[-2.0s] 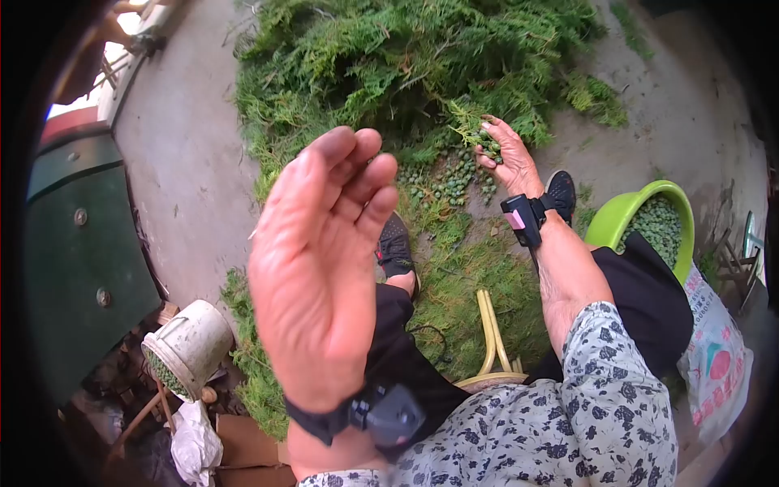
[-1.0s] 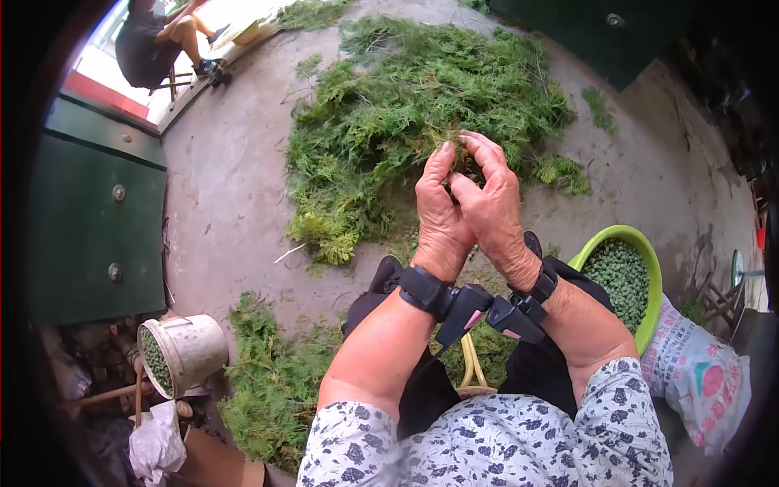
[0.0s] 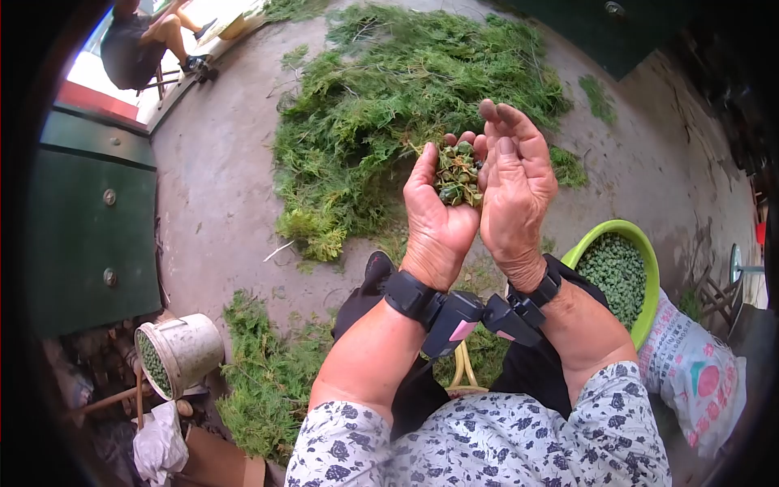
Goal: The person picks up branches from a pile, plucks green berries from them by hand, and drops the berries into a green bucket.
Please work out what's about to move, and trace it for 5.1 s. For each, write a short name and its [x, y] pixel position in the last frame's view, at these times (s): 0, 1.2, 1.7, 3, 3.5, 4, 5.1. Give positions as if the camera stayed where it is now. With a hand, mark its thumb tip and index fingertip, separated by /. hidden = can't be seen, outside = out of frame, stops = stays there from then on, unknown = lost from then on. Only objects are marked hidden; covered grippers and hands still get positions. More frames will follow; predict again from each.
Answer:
left hand: [427, 146]/[449, 139] [431, 147]/[457, 140] [444, 143]/[472, 139] [438, 147]/[457, 144] [434, 148]/[458, 145] [446, 148]/[462, 143] [417, 142]/[441, 136]
right hand: [503, 137]/[498, 108] [474, 157]/[467, 142] [492, 128]/[480, 123] [479, 152]/[466, 143] [495, 138]/[480, 127] [482, 147]/[473, 129] [477, 166]/[471, 147]

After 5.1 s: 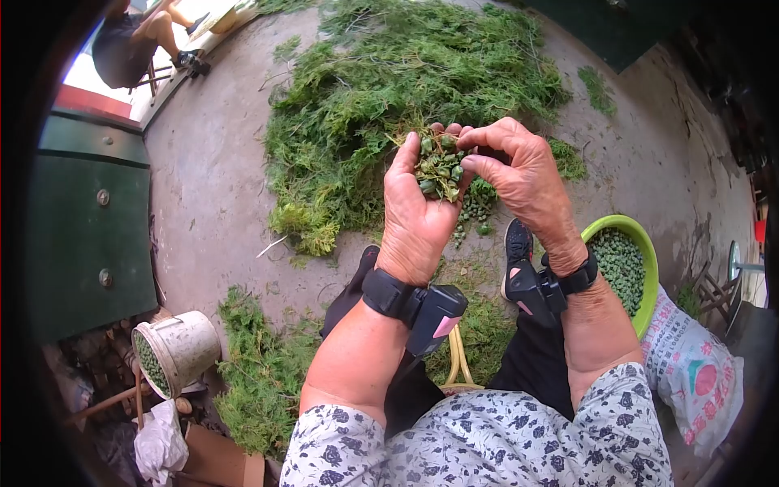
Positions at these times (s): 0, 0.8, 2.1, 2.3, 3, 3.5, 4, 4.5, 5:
bunch of cypress sprigs with green berries: [439, 167] [438, 166] [426, 160] [424, 158] [430, 161] [438, 163] [435, 163] [423, 157] [430, 156]
right hand: [472, 162]/[466, 141] [482, 138]/[473, 130] [458, 170]/[451, 155] [484, 138]/[474, 135] [479, 143]/[473, 136] [466, 153]/[461, 135] [484, 141]/[479, 131] [464, 160]/[462, 159] [465, 162]/[461, 150]

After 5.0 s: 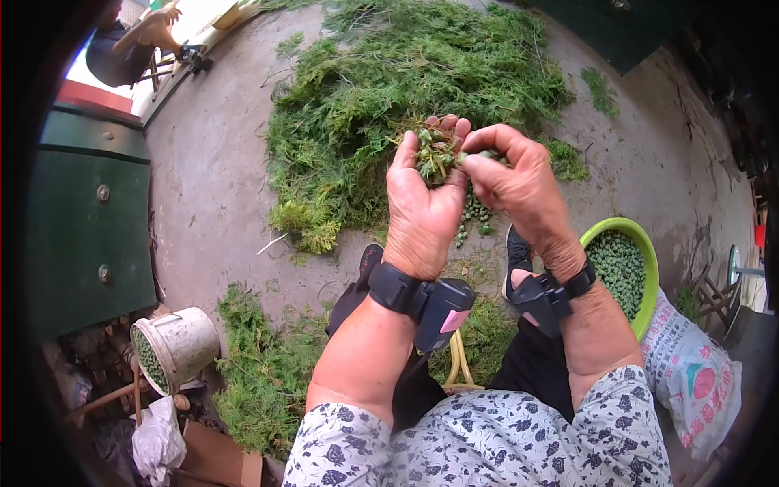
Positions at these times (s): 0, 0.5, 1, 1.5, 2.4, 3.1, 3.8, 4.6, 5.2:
bunch of cypress sprigs with green berries: [436, 156] [436, 157] [456, 167] [493, 292] [510, 389] [493, 383] [487, 379] [490, 384] [482, 382]
left hand: [407, 133]/[439, 118] [412, 130]/[442, 118] [429, 141]/[460, 130] [483, 264]/[507, 258] [506, 378]/[523, 369] [491, 366]/[509, 362] [475, 360]/[495, 353] stops
right hand: [473, 162]/[469, 150] [462, 172]/[459, 155] [507, 159]/[500, 150] [677, 263]/[676, 255] [560, 407]/[566, 403] [512, 398]/[519, 389] [515, 388]/[517, 378] [528, 387]/[531, 378] [504, 392]/[501, 387]

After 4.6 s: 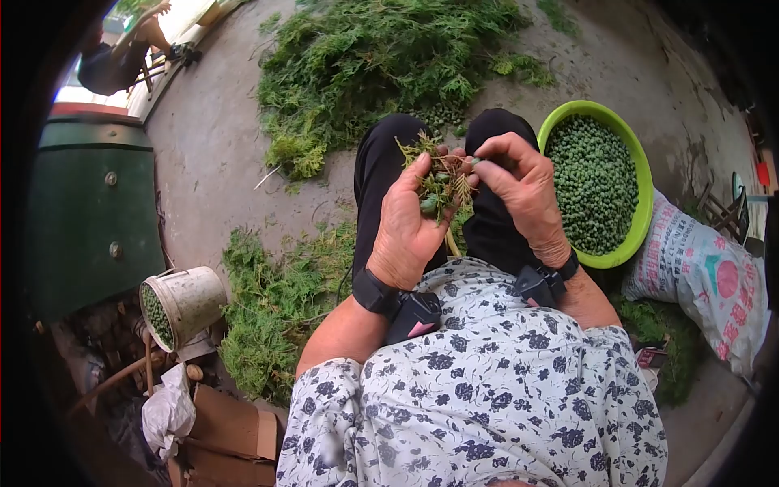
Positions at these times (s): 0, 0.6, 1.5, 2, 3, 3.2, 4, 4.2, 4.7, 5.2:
bunch of cypress sprigs with green berries: [441, 184] [434, 185] [438, 181] [443, 180] [437, 178] [433, 177] [432, 177] [433, 174] [429, 171] [428, 168]
left hand: [420, 155]/[442, 151] [421, 159]/[441, 151] [423, 154]/[448, 146] [422, 154]/[444, 146] [411, 151]/[438, 143] [408, 151]/[430, 143] [412, 155]/[441, 148] [412, 154]/[438, 144] [444, 164]/[456, 151] [424, 155]/[445, 145]
right hand: [477, 169]/[476, 156] [456, 186]/[446, 170] [455, 176]/[452, 168] [470, 170]/[464, 154] [491, 151]/[484, 139] [465, 187]/[458, 190] [460, 181]/[452, 167] [480, 157]/[469, 148] [447, 193]/[439, 181] [443, 200]/[438, 187]

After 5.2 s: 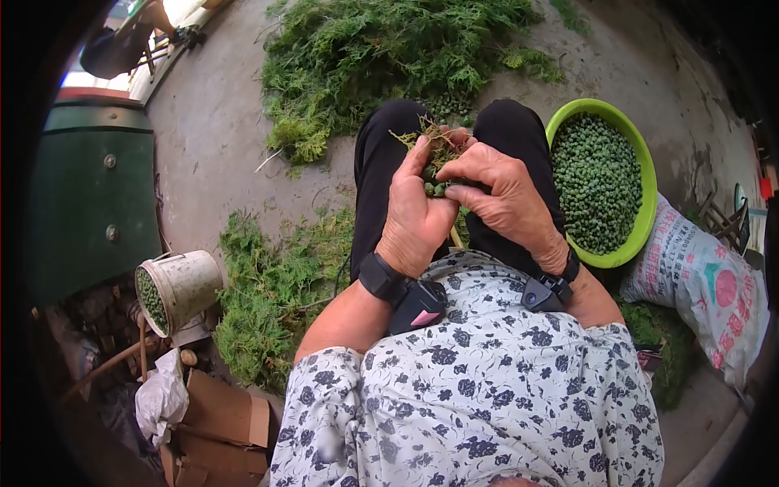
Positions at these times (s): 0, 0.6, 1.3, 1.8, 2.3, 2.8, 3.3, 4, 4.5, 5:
bunch of cypress sprigs with green berries: [438, 156] [443, 162] [448, 166] [453, 163] [455, 163] [452, 163] [447, 153] stops
left hand: [434, 142]/[456, 133] [418, 139]/[443, 132] [467, 176]/[466, 138] [427, 138]/[461, 130] [428, 140]/[461, 131] [430, 143]/[461, 133] [425, 137]/[463, 131] stops
right hand: [453, 189]/[448, 175] [629, 146]/[635, 133] [462, 173]/[457, 159] [481, 180]/[473, 168] [480, 170]/[471, 161] [464, 175]/[456, 155] [455, 192]/[448, 180] [471, 184]/[461, 171] [474, 182]/[468, 169] [478, 167]/[475, 154]

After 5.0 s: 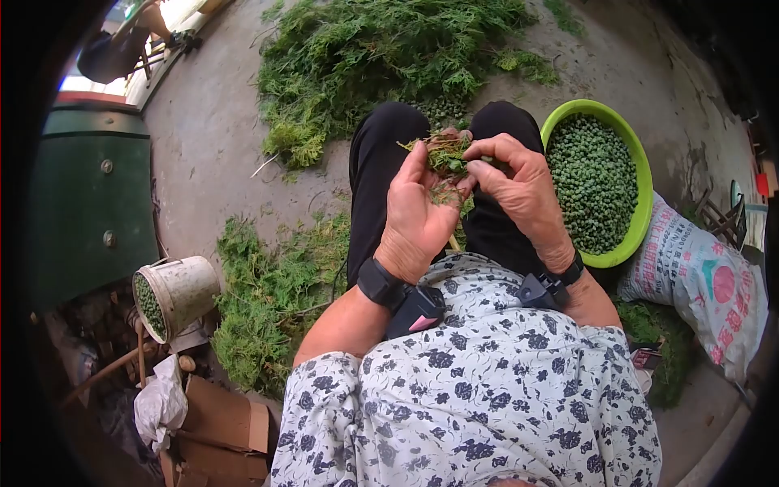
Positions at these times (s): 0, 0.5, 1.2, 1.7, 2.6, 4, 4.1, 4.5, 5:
bunch of cypress sprigs with green berries: hidden hidden hidden hidden hidden hidden [438, 87] [431, 12] outside
left hand: [416, 143]/[448, 133] [418, 142]/[452, 133] [435, 158]/[438, 150] [366, 97]/[379, 91] [320, 19]/[338, 24] outside outside outside outside
right hand: [475, 170]/[471, 157] [506, 156]/[499, 150] [648, 180]/[655, 175] [538, 22]/[536, 16] [477, 183]/[480, 182] [426, 92]/[428, 85] [432, 85]/[439, 83] outside/[431, 1] outside

